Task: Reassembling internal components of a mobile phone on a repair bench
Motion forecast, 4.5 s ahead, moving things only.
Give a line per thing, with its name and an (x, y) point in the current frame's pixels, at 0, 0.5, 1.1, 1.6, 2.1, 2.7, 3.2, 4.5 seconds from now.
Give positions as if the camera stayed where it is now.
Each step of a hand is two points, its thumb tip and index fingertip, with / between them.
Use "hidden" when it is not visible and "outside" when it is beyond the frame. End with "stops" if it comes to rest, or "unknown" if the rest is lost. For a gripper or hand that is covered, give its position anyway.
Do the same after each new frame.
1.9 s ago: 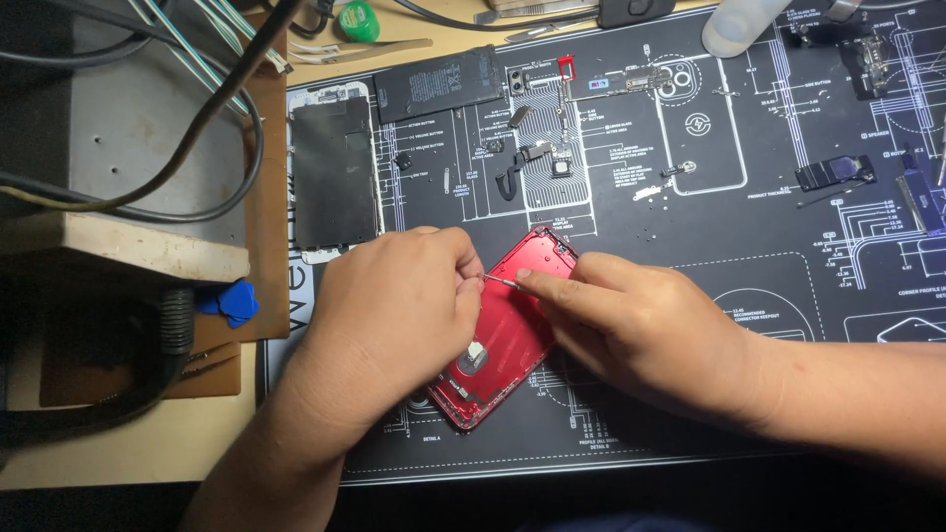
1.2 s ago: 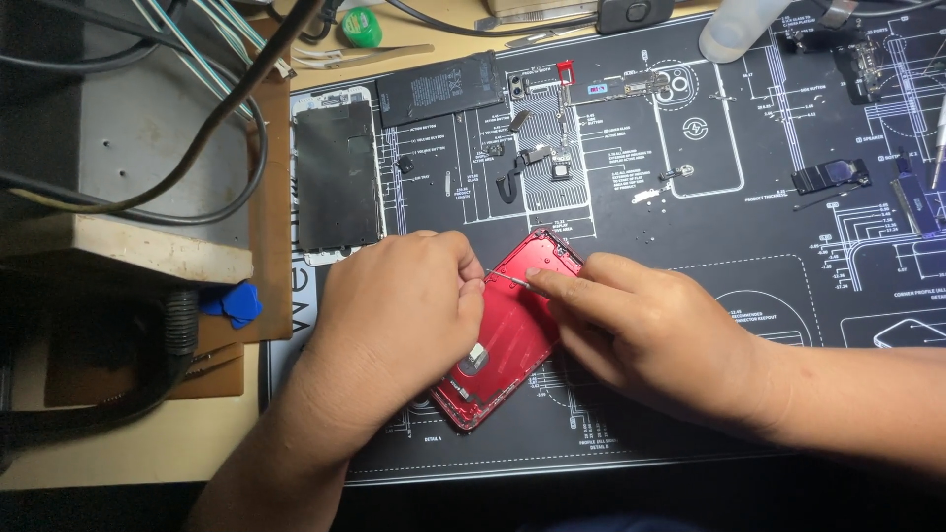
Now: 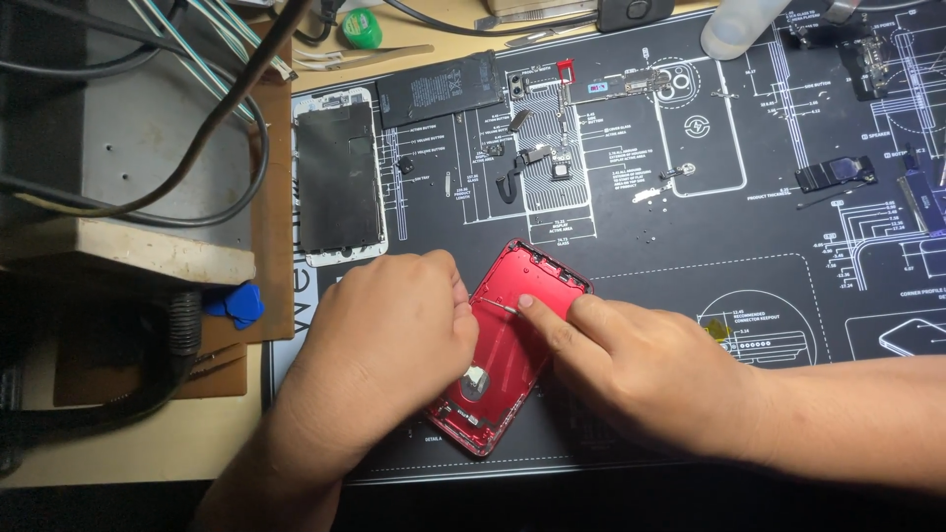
right hand: (577, 349)/(530, 306) (562, 356)/(522, 308) (563, 361)/(520, 310) (565, 361)/(517, 311) (542, 356)/(516, 315) (544, 354)/(511, 317) (542, 352)/(513, 313) (554, 350)/(533, 333)

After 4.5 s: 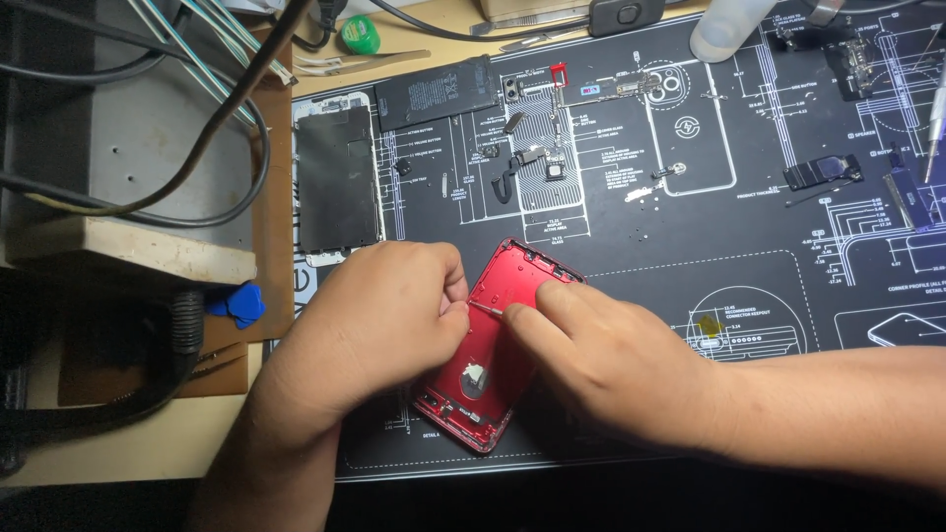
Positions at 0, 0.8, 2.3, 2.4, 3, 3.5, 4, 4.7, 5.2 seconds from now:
silver precision screwdriver: (503, 315) (495, 314) (633, 197) (648, 190) (725, 158) (800, 104) (810, 102) (726, 158) (724, 146)
right hand: (549, 346)/(528, 329) (527, 344)/(507, 317) (615, 225)/(612, 189) (733, 197)/(734, 199) (734, 163)/(781, 193) (813, 98)/(846, 140) (819, 96)/(813, 107) (735, 158)/(748, 170) (730, 147)/(735, 147)

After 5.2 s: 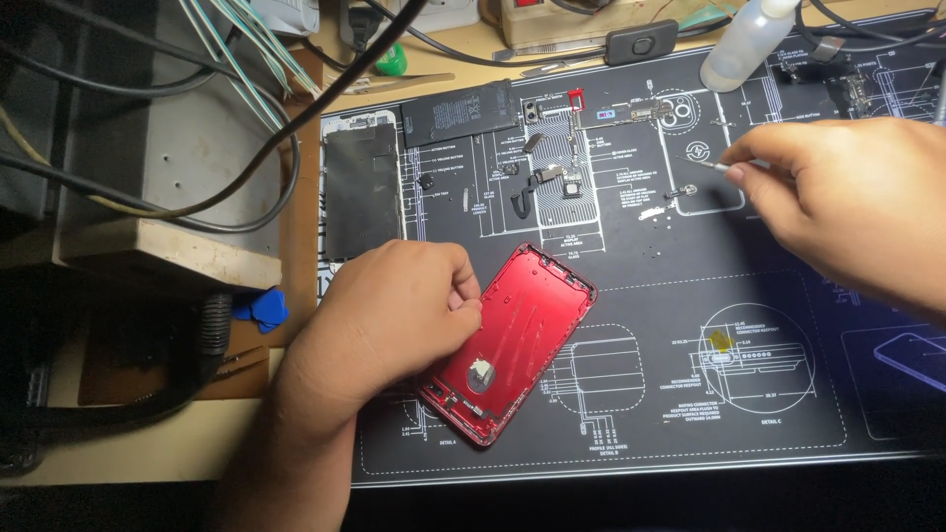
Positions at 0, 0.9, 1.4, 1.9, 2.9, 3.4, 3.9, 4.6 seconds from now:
silver precision screwdriver: (730, 168) (688, 165) (691, 166) (688, 167) (698, 176) (687, 168) (686, 169) (697, 169)
right hand: (736, 170)/(740, 170) (695, 168)/(652, 159) (713, 164)/(653, 156) (711, 164)/(652, 156) (714, 170)/(656, 167) (695, 170)/(666, 161) (695, 174)/(660, 162) (708, 165)/(662, 164)

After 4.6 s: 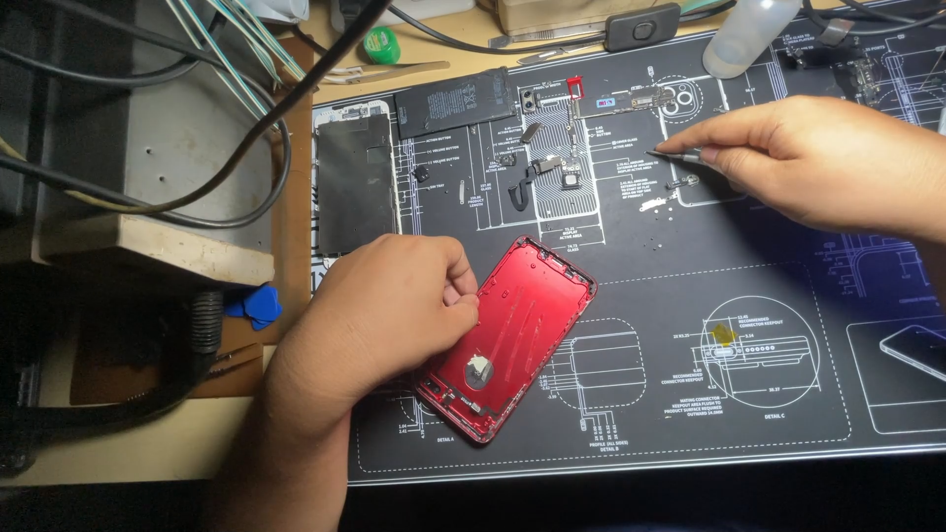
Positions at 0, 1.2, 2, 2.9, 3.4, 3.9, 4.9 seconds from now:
silver precision screwdriver: (701, 160) (699, 151) (526, 316) (509, 324) stops
right hand: (712, 155)/(664, 154) (712, 151)/(663, 145) (562, 339)/(530, 310) (549, 350)/(512, 314) (547, 347)/(512, 314) (548, 353)/(515, 316) (542, 343)/(514, 310)

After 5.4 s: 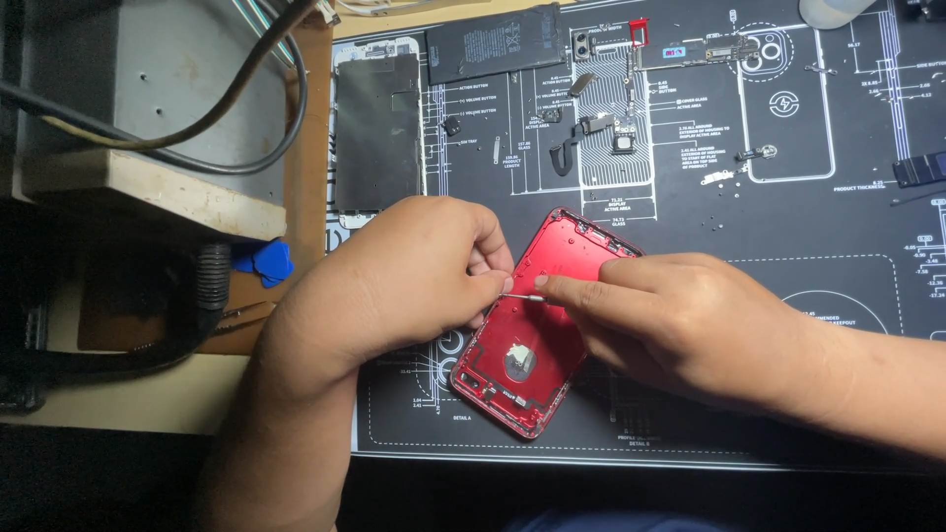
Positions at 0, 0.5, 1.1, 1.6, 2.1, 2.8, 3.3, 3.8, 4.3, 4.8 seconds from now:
right hand: (576, 327)/(545, 288) (575, 327)/(545, 288) (581, 327)/(545, 288) (580, 326)/(544, 287) (588, 340)/(553, 298) (595, 345)/(553, 303) (589, 348)/(554, 304) stops

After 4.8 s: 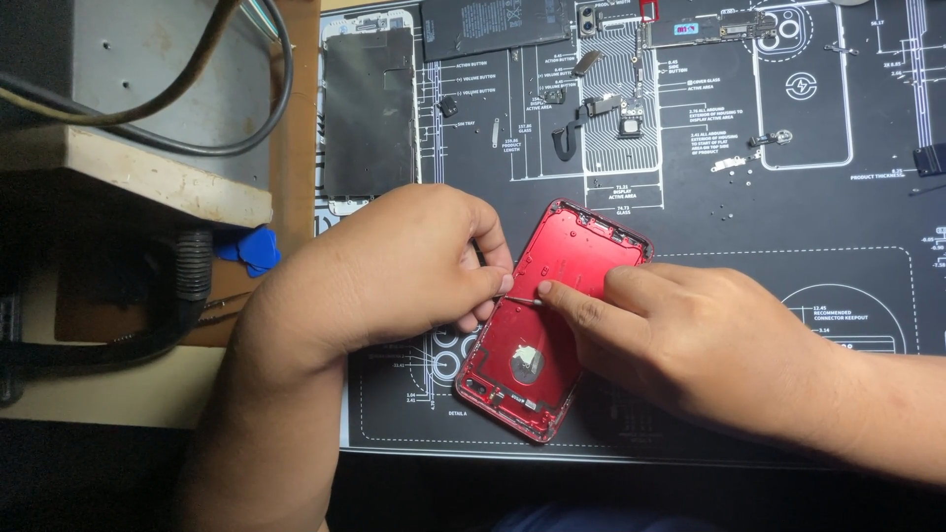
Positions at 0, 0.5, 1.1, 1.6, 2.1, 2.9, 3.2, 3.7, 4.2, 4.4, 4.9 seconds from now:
right hand: (588, 341)/(549, 290) (589, 340)/(551, 293) (588, 341)/(547, 290) (622, 337)/(557, 300) (601, 357)/(549, 312) (585, 341)/(546, 310) (586, 343)/(549, 310) (589, 348)/(543, 310) (587, 340)/(542, 305) (583, 342)/(547, 309) (585, 335)/(550, 313)

